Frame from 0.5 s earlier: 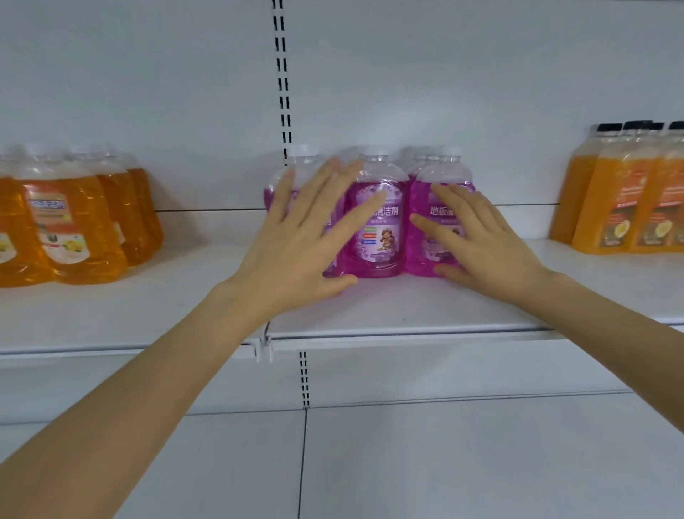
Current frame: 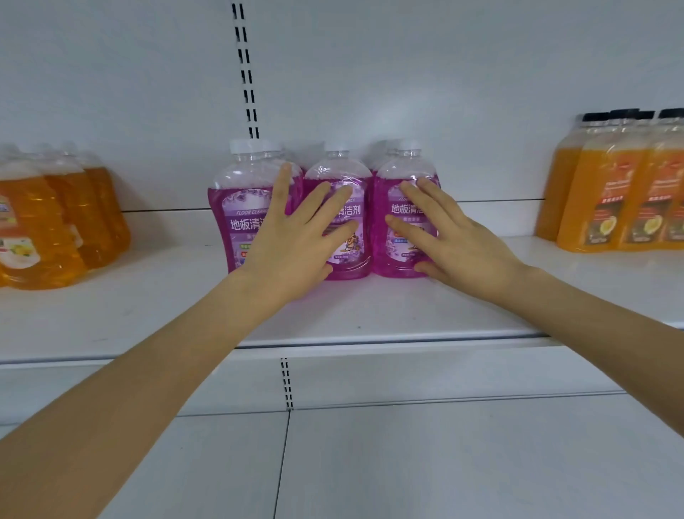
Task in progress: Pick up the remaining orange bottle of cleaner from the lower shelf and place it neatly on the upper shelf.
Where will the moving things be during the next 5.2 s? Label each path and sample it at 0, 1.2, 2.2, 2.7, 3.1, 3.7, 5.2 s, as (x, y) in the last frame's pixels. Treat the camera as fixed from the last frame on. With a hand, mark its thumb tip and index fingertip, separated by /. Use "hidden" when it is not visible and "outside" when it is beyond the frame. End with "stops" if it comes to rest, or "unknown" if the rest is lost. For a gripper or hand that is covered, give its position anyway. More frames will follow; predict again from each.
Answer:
orange cleaner bottle with white cap: (27, 223) (27, 223) (29, 223) (28, 224) (62, 223) (46, 221) (73, 223)
left hand: (307, 272)/(331, 221) outside outside outside outside outside outside
right hand: (428, 268)/(399, 218) (120, 267)/(121, 241) (18, 275)/outside outside/(3, 169) outside/(64, 179) (24, 274)/outside outside

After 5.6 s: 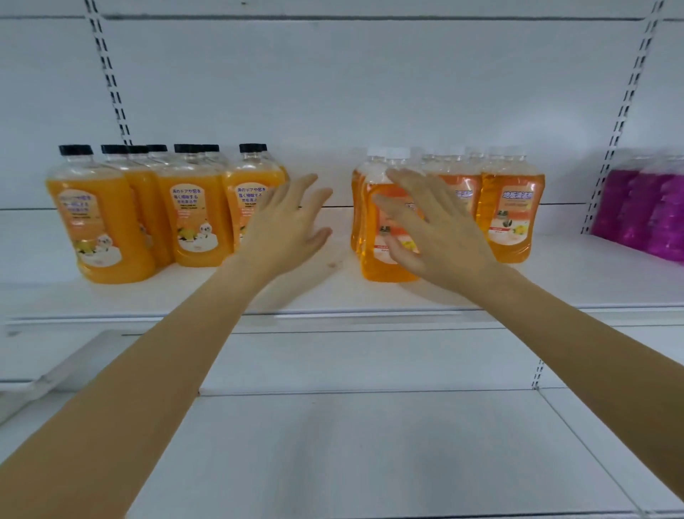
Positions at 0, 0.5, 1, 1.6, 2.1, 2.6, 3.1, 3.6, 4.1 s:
orange cleaner bottle with black cap: (99, 218) (99, 218) (99, 218) (99, 218) (99, 218) (113, 218) (123, 217) (118, 216) (115, 217)
left hand: (324, 227)/(322, 186) (199, 224)/(199, 197) (187, 269)/(195, 207) (189, 246)/(192, 203) (179, 243)/(185, 202) (106, 247)/(87, 187) (117, 246)/(94, 183) (117, 235)/(119, 185) (189, 258)/(193, 222)
right hand: (387, 228)/(379, 194) (283, 249)/(274, 220) (261, 244)/(247, 188) (262, 249)/(249, 199) (255, 240)/(251, 199) (179, 253)/(167, 207) (196, 265)/(184, 222) (224, 237)/(222, 187) (245, 244)/(239, 190)

